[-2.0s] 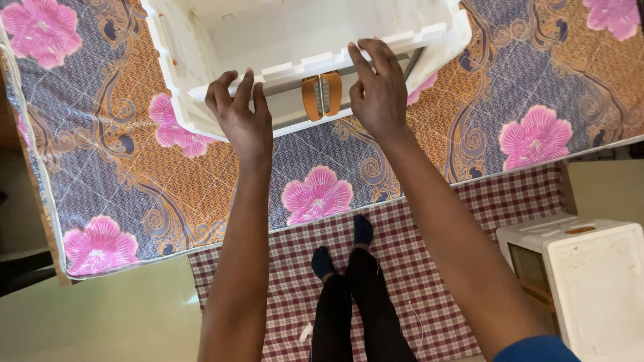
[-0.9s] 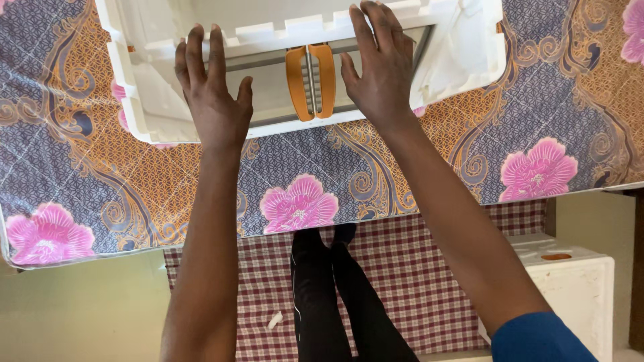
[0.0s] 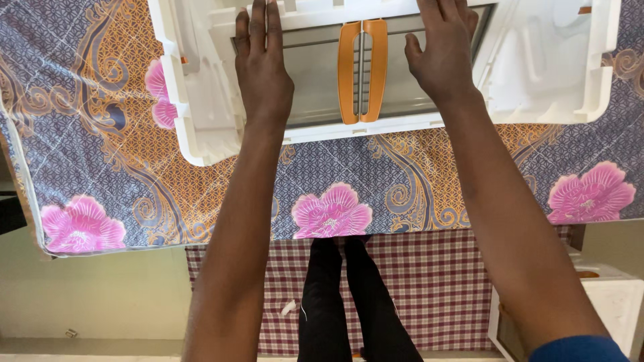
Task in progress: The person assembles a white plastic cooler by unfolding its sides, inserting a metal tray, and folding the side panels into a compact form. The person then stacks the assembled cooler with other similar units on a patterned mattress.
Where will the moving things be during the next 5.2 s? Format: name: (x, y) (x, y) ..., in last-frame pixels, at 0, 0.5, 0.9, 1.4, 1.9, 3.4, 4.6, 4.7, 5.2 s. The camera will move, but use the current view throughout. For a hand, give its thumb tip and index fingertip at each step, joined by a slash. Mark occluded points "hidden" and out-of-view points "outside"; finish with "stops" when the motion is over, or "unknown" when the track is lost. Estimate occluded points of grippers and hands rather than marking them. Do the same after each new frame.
white folding plastic box with orange handles: (377, 60) (373, 59) (374, 58) (367, 65) (368, 72) (371, 0) stops
left hand: (261, 67)/(270, 6) (273, 49)/(280, 13) (275, 49)/(284, 14) (275, 57)/(286, 24) (277, 60)/(287, 30) (229, 75)/(235, 27) unknown
right hand: (411, 41)/outside (413, 41)/(416, 8) (412, 37)/outside (404, 47)/(406, 10) (401, 51)/(401, 19) (459, 41)/outside unknown

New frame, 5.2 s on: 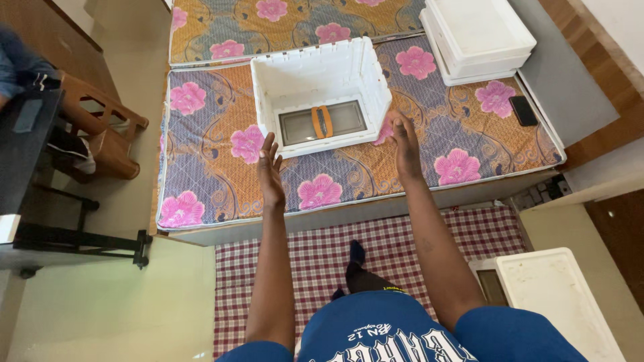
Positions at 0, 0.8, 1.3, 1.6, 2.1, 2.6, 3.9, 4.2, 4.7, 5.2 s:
white folding plastic box with orange handles: (320, 99) (320, 99) (320, 99) (320, 99) (320, 99) (320, 99) (319, 102) (320, 103) (317, 106) (314, 111)
left hand: (263, 153)/(270, 135) (247, 94)/(252, 83) (236, 82)/(243, 75) (230, 77)/(239, 72) (232, 68)/(245, 66) (244, 60)/(254, 60) (255, 80)/(259, 72) (248, 87)/(249, 74) (245, 87)/(243, 76) (245, 89)/(243, 79)
right hand: (402, 122)/(392, 111) (365, 47)/(361, 45) (339, 36)/(336, 39) (329, 45)/(329, 49) (310, 51)/(312, 56) (310, 51)/(312, 54) (301, 74)/(296, 56) (302, 75)/(298, 56) (305, 74)/(297, 56) (304, 69)/(298, 63)

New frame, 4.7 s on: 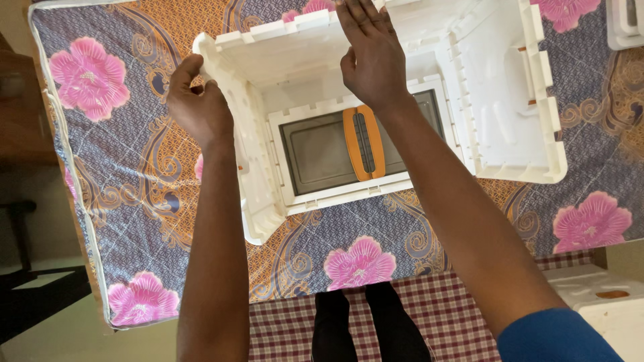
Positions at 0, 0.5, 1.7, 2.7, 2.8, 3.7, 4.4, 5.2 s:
white folding plastic box with orange handles: (374, 111) (369, 125) (376, 122) (376, 124) (378, 123) (361, 124) (359, 127) (356, 127)
left hand: (210, 84)/(198, 56) (210, 82)/(200, 58) (238, 140)/(224, 108) (229, 141)/(215, 109) (222, 142)/(207, 110) (210, 150)/(194, 119) (209, 150)/(194, 116) (213, 148)/(189, 113)
right hand: (358, 48)/outside (360, 45)/(348, 31) (351, 62)/(343, 54) (367, 96)/(353, 87) (368, 99)/(354, 91) (361, 165)/(359, 148) (361, 169)/(358, 154) (363, 170)/(357, 154)

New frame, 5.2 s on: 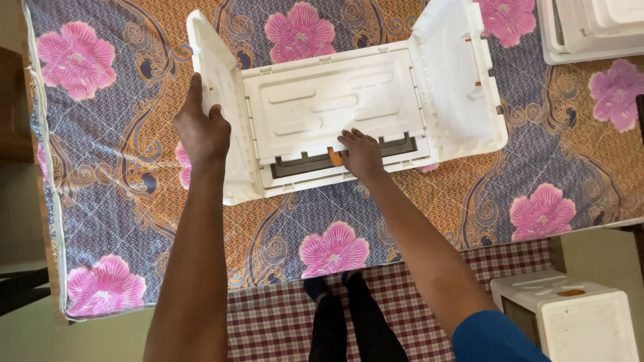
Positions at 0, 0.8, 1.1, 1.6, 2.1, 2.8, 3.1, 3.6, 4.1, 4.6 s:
left hand: (214, 111)/(195, 75) (227, 126)/(184, 90) (217, 146)/(194, 116) (219, 154)/(202, 126) (225, 147)/(210, 119) (218, 150)/(196, 125) (211, 151)/(190, 125) (211, 152)/(190, 125) (213, 151)/(193, 125) (217, 153)/(195, 125)
right hand: (345, 152)/(341, 138) (490, 94)/(507, 69) (487, 88)/(499, 62) (478, 97)/(487, 68) (456, 102)/(460, 78) (383, 135)/(400, 124) (366, 142)/(384, 129) (353, 149)/(369, 136) (347, 155)/(363, 139) (348, 156)/(362, 144)

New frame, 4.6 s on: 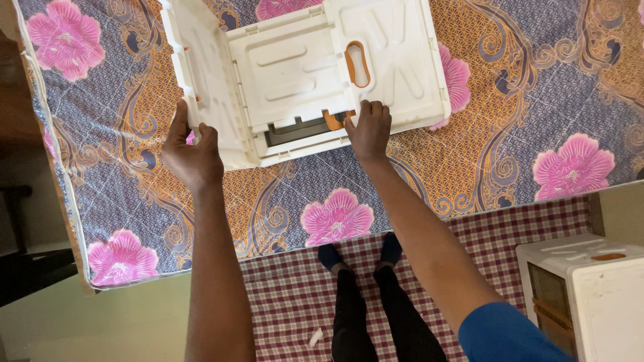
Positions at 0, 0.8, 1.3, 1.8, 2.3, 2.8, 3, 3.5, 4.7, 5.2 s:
white folding plastic box with orange handles: (332, 80) (332, 71) (329, 61) (327, 70) (327, 74) (328, 76) (322, 75) (324, 74) (331, 89) (339, 103)
left hand: (204, 128)/(178, 101) (183, 150)/(198, 122) (216, 179)/(226, 162) (245, 179)/(243, 171) (257, 179)/(255, 175) (256, 169)/(250, 174) (251, 163)/(242, 161) (260, 150)/(247, 142) (266, 165)/(254, 157) (247, 186)/(231, 172)
right hand: (348, 121)/(362, 106) (236, 163)/(241, 126) (274, 146)/(274, 133) (325, 137)/(328, 130) (340, 144)/(337, 135) (386, 124)/(383, 118) (433, 102)/(439, 93) (428, 99)/(435, 93) (430, 112)/(433, 100) (459, 145)/(471, 121)

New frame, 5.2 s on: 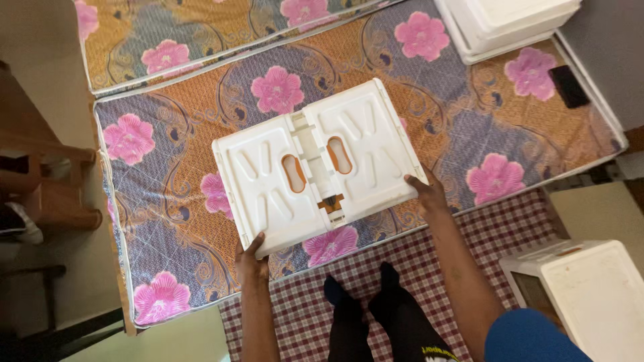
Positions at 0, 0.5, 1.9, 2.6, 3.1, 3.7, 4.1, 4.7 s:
white folding plastic box with orange handles: (320, 166) (329, 185) (531, 148) (528, 91) (532, 41) outside outside outside
left hand: (263, 236)/(251, 228) (249, 266)/(234, 245) (431, 218)/(369, 202) (475, 163)/(442, 150) (486, 101)/(452, 94) outside outside outside
right hand: (407, 178)/(412, 161) (446, 214)/(444, 195) outside/(633, 205) outside/(628, 156) outside/(626, 98) outside/(618, 25) (588, 9)/(565, 28) (543, 1)/(533, 12)

